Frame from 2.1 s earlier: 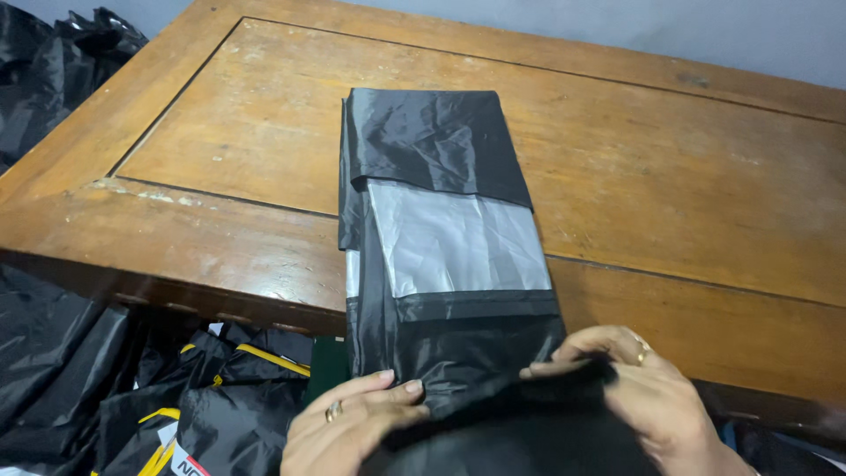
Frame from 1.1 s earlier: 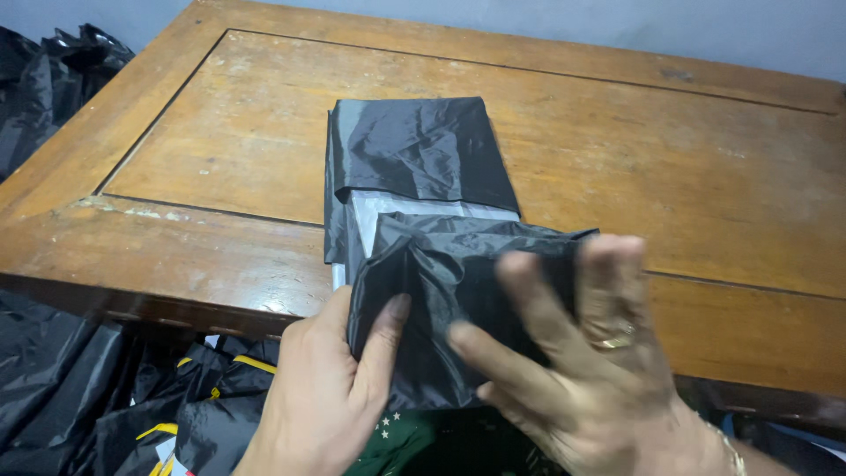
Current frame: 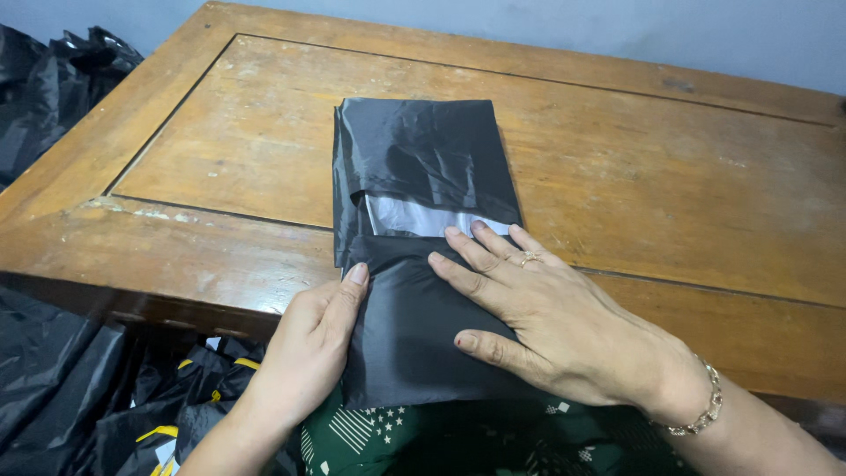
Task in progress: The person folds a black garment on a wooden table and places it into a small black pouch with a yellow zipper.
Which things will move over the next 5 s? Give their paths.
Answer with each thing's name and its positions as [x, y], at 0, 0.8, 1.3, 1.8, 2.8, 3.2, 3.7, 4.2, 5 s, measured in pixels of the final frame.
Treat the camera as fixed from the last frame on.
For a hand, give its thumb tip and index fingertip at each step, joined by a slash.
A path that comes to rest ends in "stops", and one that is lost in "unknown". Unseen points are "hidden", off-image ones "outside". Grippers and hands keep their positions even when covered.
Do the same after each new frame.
black garment with silver stripe: [423, 249] [430, 239] [435, 240] [442, 243] [461, 286] [469, 295] [508, 267] [494, 249] [502, 224]
left hand: [364, 276]/[357, 335] [456, 319]/[428, 244] [451, 309]/[426, 245] [448, 306]/[426, 250] [424, 342]/[445, 318] [413, 301]/[449, 272] [382, 428]/[426, 281] [439, 278]/[405, 314] [482, 169]/[431, 171]
right hand: [460, 348]/[433, 265] [478, 337]/[446, 258] [491, 398]/[464, 320] [531, 376]/[502, 298] [592, 419]/[518, 340] [603, 436]/[532, 344] [615, 306]/[600, 287] [579, 208]/[543, 232] [563, 195]/[540, 235]

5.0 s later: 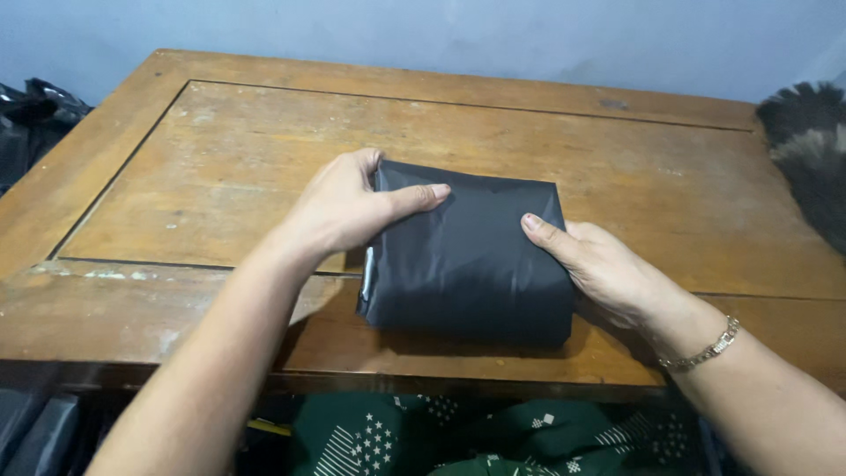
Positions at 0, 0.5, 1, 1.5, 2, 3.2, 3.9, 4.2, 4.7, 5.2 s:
black garment with silver stripe: [465, 254] [478, 239] [485, 233] [527, 204] [540, 210] [550, 244] [484, 173] [488, 174] [484, 189] [500, 180]
left hand: [440, 204]/[392, 208] [477, 195]/[440, 202] [485, 187]/[451, 195] [505, 146]/[477, 141] [515, 132]/[485, 148] [541, 171]/[505, 185] [459, 128]/[415, 159] [476, 119]/[421, 157] [485, 130]/[423, 155] [493, 135]/[450, 120]
right hand: [518, 221]/[503, 261] [533, 237]/[565, 177] [505, 177]/[494, 160] [535, 161]/[534, 177] [545, 166]/[548, 171] [537, 167]/[532, 173] [566, 126]/[553, 127] [552, 129]/[555, 138] [536, 166]/[560, 189] [514, 179]/[513, 90]

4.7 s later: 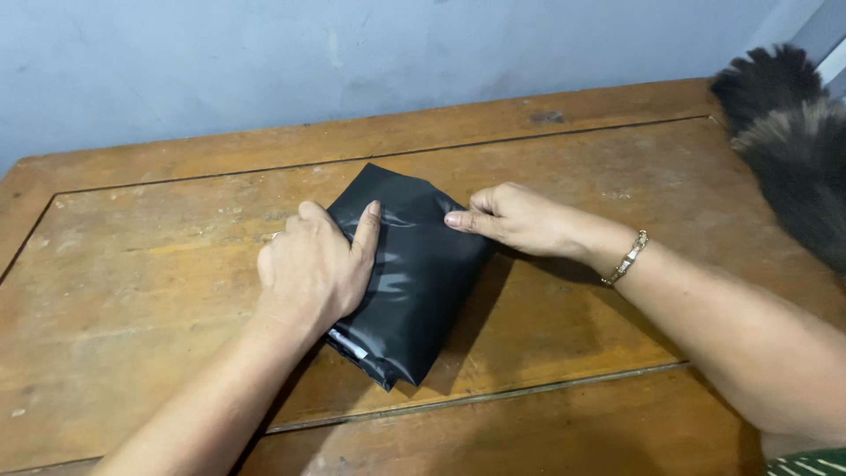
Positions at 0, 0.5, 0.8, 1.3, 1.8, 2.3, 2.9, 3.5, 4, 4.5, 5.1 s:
black garment with silver stripe: [399, 271] [397, 283] [400, 277] [403, 278] [395, 279] [460, 291] [465, 289] [476, 279] [462, 278] [477, 261] [538, 197]
left hand: [378, 211]/[321, 243] [388, 215]/[344, 194] [386, 222]/[346, 193] [386, 226]/[349, 207] [406, 201]/[411, 185] [452, 240]/[428, 176] [454, 228]/[437, 182] [481, 238]/[429, 198] [464, 250]/[430, 192] [435, 223]/[370, 213] [488, 233]/[475, 134]
right hand: [456, 228]/[491, 246] [379, 329]/[375, 188] [404, 292]/[409, 202] [406, 300]/[407, 215] [416, 305]/[415, 215] [417, 239]/[431, 177] [417, 255]/[432, 179] [481, 180]/[507, 165] [437, 293]/[468, 211] [521, 237]/[569, 197] [597, 239]/[642, 145]

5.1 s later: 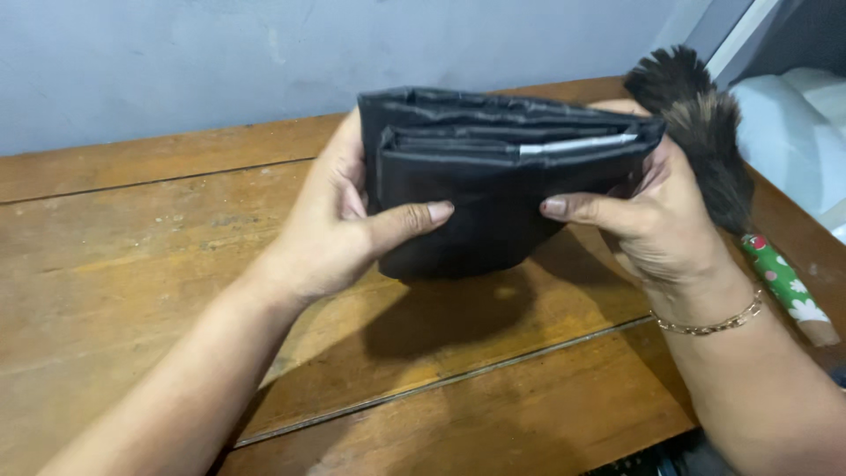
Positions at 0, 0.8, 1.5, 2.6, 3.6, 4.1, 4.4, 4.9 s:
black garment with silver stripe: [492, 182] [521, 227] [391, 258] [415, 287] [406, 326] [409, 360] [404, 352] [411, 356]
left hand: [449, 217]/[429, 123] [500, 297]/[456, 192] [425, 212]/[430, 246] [447, 259]/[378, 226] [356, 274]/[348, 199] [459, 353]/[437, 231] [395, 345]/[420, 246] [360, 366]/[393, 270]
right hand: [546, 219]/[577, 132] [495, 289]/[491, 242] [487, 265]/[505, 224] [508, 293]/[517, 272] [569, 361]/[556, 343] outside/[518, 437] unknown

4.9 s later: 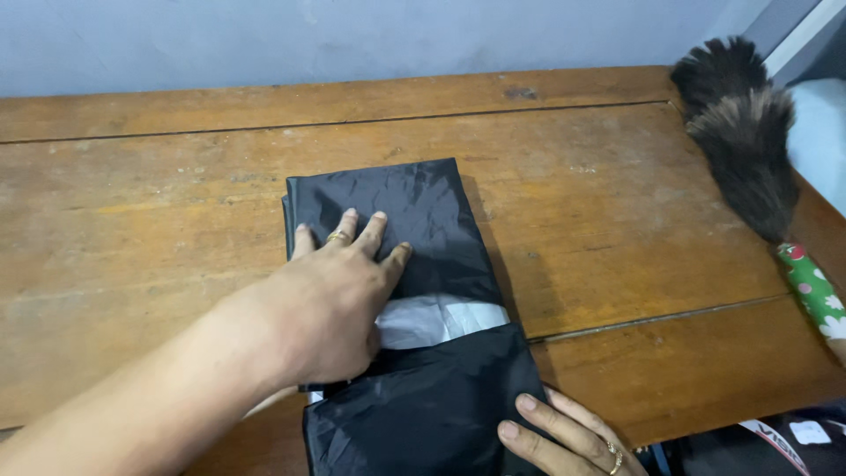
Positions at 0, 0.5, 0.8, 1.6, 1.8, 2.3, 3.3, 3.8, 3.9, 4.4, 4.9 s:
black garment with silver stripe: [416, 331] [416, 339] [417, 348] [417, 378] [419, 382] [433, 380] [407, 354] [408, 358] [409, 359] [422, 353] [413, 351]
left hand: [364, 336]/[407, 245] [371, 326]/[359, 301] [377, 343]/[356, 337] [409, 418]/[418, 348] outside/[442, 340] [427, 442]/[448, 348] [340, 306]/[498, 360] outside/[475, 416] outside/[444, 432] outside/[438, 345] [441, 426]/[403, 313]
right hand: outside/[510, 438] [518, 472]/[559, 388] [531, 427]/[559, 356] outside/[512, 446] outside [554, 471]/[576, 420] [474, 333]/[478, 304] [471, 333]/[477, 305] [471, 335]/[478, 310] [464, 342]/[473, 295] [462, 344]/[476, 270]

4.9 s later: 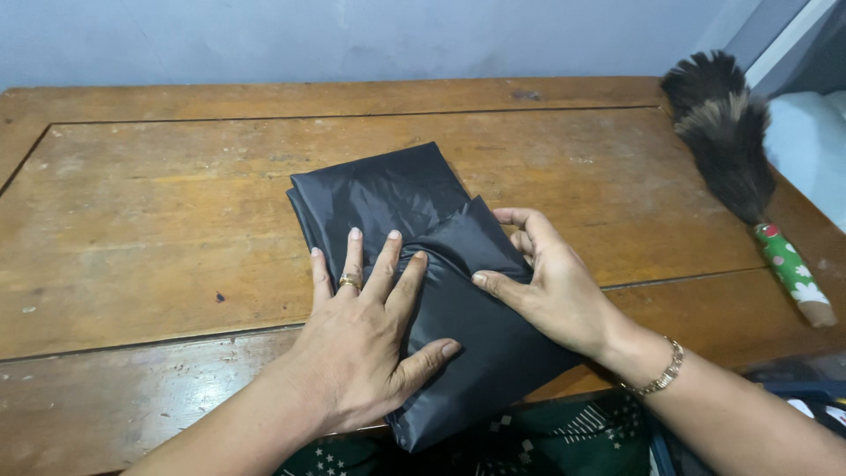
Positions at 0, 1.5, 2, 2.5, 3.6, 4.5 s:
black garment with silver stripe: [434, 291] [433, 292] [448, 334] [459, 347] [486, 366] [482, 293]
left hand: [457, 353]/[424, 261] [427, 342]/[434, 277] [417, 427]/[451, 351] [414, 420]/[455, 361] [378, 379]/[374, 355] [433, 317]/[386, 357]
right hand: [476, 282]/[488, 226] [548, 401]/[505, 343] outside/[537, 395] [563, 431]/[518, 399] [761, 137]/[719, 96] [572, 291]/[593, 210]

